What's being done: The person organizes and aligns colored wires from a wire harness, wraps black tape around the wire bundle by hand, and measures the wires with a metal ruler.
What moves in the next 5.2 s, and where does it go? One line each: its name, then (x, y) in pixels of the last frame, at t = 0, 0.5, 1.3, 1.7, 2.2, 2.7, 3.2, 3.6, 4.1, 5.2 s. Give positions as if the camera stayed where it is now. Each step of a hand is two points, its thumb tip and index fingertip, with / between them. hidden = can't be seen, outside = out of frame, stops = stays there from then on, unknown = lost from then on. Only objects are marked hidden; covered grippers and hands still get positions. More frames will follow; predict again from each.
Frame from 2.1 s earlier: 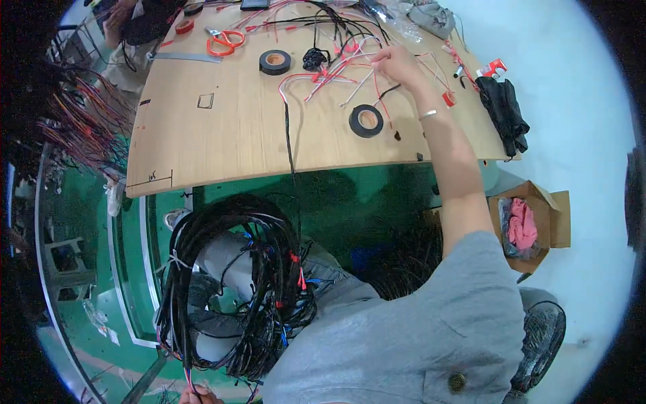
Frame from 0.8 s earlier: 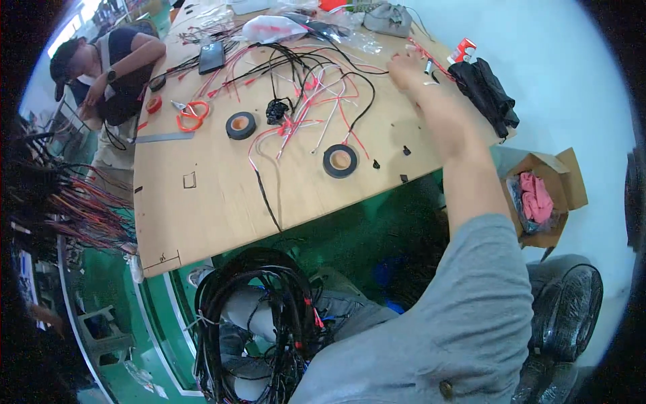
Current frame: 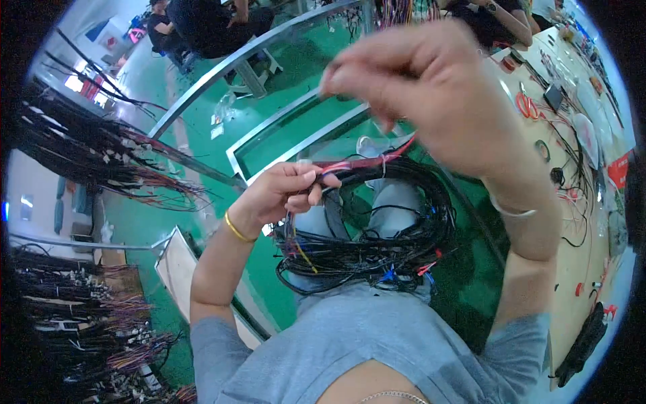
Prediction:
coiled black wire harness: (365, 222) (353, 217) (392, 222) (373, 212) (357, 205) (357, 205) (353, 205) (350, 207) (347, 203) (347, 201)
black tape roll: (549, 237) (549, 237) (548, 235) (518, 239) (353, 250) (358, 251) (358, 260) (349, 251) (334, 240) (349, 253)
short black wire with red ends: (378, 160) (261, 266) (538, 198) stops
left hand: (311, 171)/(334, 182) (326, 185)/(349, 192) (326, 239)/(335, 232) (328, 244)/(339, 228) (334, 247)/(336, 232) (335, 245)/(336, 237) (334, 244)/(336, 238) (313, 240)/(314, 230) (326, 243)/(323, 242) (330, 243)/(329, 233)
right hand: (353, 81)/(344, 88) (371, 214)/(367, 206) (558, 238)/(575, 235) (501, 262)/(521, 228) (357, 271)/(353, 231) (359, 271)/(355, 229) (365, 270)/(344, 246) (352, 257)/(341, 242) (344, 253)/(321, 225) (351, 266)/(337, 245)

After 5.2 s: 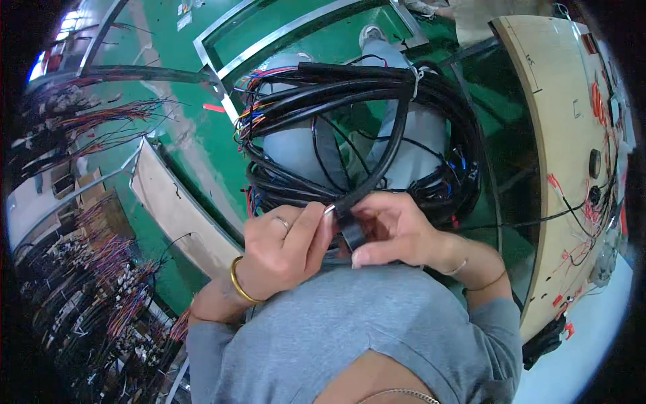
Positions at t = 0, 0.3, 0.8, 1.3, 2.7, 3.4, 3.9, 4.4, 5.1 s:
coiled black wire harness: (358, 149) (356, 150) (355, 156) (353, 159) (355, 161) (355, 158) (353, 155) (352, 162) (348, 163)
black tape roll: (350, 230) (349, 241) (326, 190) (324, 195) (359, 250) (326, 190) (340, 199) (330, 206) (352, 286)
left hand: (323, 218)/(323, 206) (325, 216)/(319, 205) (337, 234)/(335, 222) (346, 234)/(347, 237) (336, 233)/(340, 218) (342, 243)/(345, 232) (348, 243)/(347, 233) (337, 234)/(339, 224) (330, 262)/(344, 229)
right hand: (353, 263)/(332, 215) (348, 276)/(341, 220) (383, 240)/(372, 236) (363, 241)/(313, 177) (367, 206)/(339, 194) (391, 333)/(352, 235) (334, 214)/(336, 151) (360, 230)/(317, 179) (353, 339)/(360, 256)

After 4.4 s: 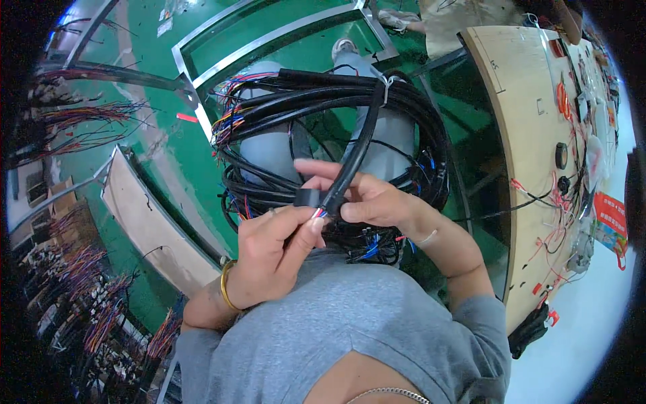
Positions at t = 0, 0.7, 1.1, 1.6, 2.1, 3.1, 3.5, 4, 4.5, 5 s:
black tape roll: (311, 199) (338, 275) (307, 217) (309, 210) (323, 220) (347, 252) (316, 220) (349, 243) (352, 234) (303, 224)
left hand: (318, 226)/(320, 216) (311, 256)/(325, 220) (308, 261)/(320, 245) (322, 252)/(324, 246) (322, 247)/(321, 242) (317, 261)/(322, 242) (332, 256)/(333, 240) (321, 245)/(316, 231) (322, 257)/(326, 237) (337, 252)/(331, 238)
right hand: (342, 218)/(296, 176) (343, 330)/(341, 246) (327, 256)/(330, 241) (337, 258)/(288, 196) (342, 250)/(297, 203) (381, 280)/(365, 236) (318, 227)/(317, 184) (361, 267)/(320, 219) (374, 265)/(353, 245) (312, 228)/(284, 202)

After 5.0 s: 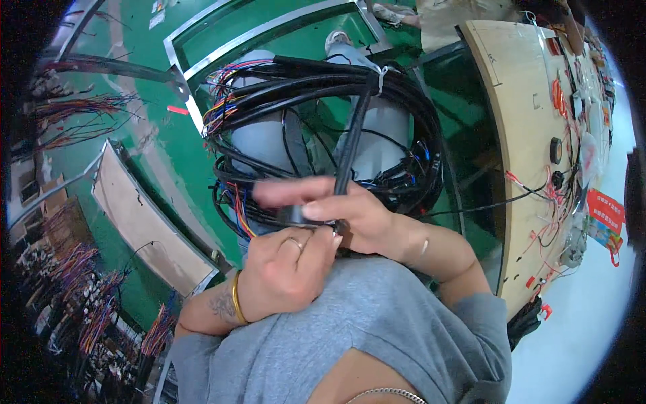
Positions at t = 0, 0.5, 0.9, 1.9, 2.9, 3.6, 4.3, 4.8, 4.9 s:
coiled black wire harness: (323, 143) (323, 147) (323, 150) (327, 147) (336, 168) (403, 163) (386, 149) (338, 159) (340, 165)
black tape roll: (297, 214) (342, 234) (304, 203) (318, 221) (536, 201) stops
metal ruler: hidden hidden hidden hidden hidden (583, 103) (564, 69) (567, 59) (542, 131)
left hand: (333, 243)/(327, 228) (314, 234)/(309, 223) (324, 255)/(328, 234) (314, 247)/(314, 234) (283, 191)/(321, 196) (290, 215)/(299, 211) (249, 215)/(243, 239) (248, 243)/(277, 203) (261, 248)/(287, 200)
right hand: (308, 218)/(277, 191) (344, 260)/(312, 215) (376, 308)/(348, 231) (338, 252)/(305, 209) (480, 195)/(495, 172) (351, 223)/(372, 186) (547, 69)/(551, 65) (563, 60)/(551, 45) (556, 117)/(549, 101)

